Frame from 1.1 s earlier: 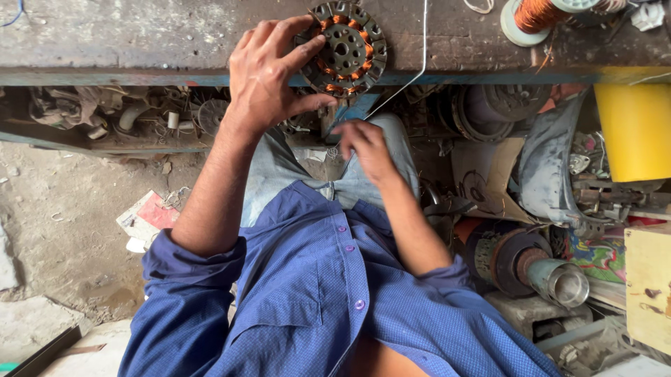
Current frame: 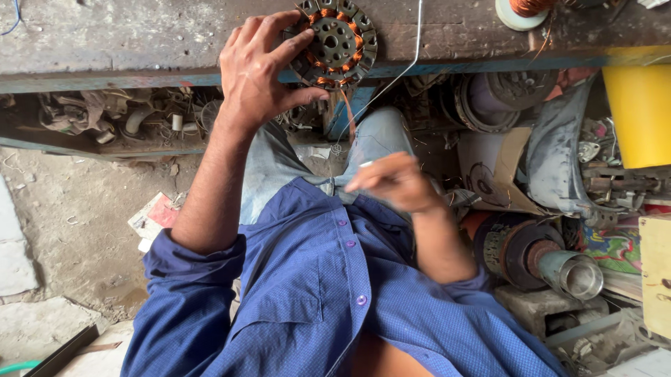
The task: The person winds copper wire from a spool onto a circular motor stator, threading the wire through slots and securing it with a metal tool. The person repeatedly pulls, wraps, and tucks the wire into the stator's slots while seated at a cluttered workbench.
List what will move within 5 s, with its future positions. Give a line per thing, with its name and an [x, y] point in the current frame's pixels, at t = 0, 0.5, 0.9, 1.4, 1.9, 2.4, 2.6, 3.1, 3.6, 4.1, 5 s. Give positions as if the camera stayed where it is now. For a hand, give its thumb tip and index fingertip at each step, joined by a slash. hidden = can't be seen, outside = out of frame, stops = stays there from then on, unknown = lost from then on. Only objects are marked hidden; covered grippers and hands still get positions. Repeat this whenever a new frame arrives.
thin copper wire strand: [350, 124] [336, 138] [324, 130] [340, 141] [415, 115] [328, 139] [332, 125] [338, 96] [351, 89] [340, 100] [373, 113]
right hand: [372, 185]/[362, 187] [326, 188]/[317, 194] [298, 190]/[292, 185] [370, 174]/[361, 175] [461, 149]/[441, 147] [327, 218]/[316, 213] [312, 198]/[309, 185] [344, 97]/[333, 97] [372, 98]/[361, 98] [344, 124]/[334, 125] [393, 149]/[383, 150]

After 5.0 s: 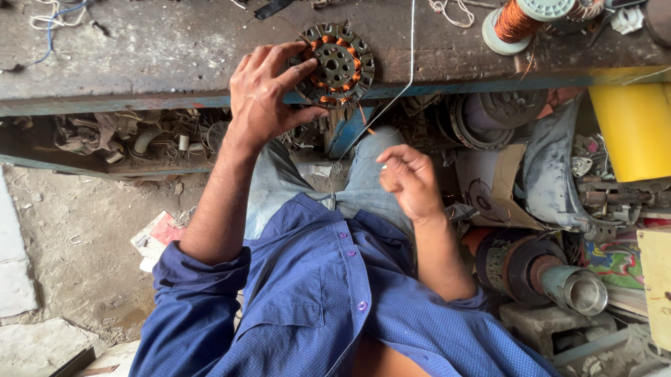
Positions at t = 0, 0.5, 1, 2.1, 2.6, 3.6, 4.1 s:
thin copper wire strand: [369, 130] [340, 142] [361, 138] [405, 99] [367, 107] [376, 115] [334, 137]
right hand: [388, 162]/[379, 164] [335, 181]/[329, 179] [388, 173]/[382, 171] [452, 100]/[447, 105] [368, 126]/[371, 120] [395, 119]/[391, 137] [336, 152]/[354, 167]

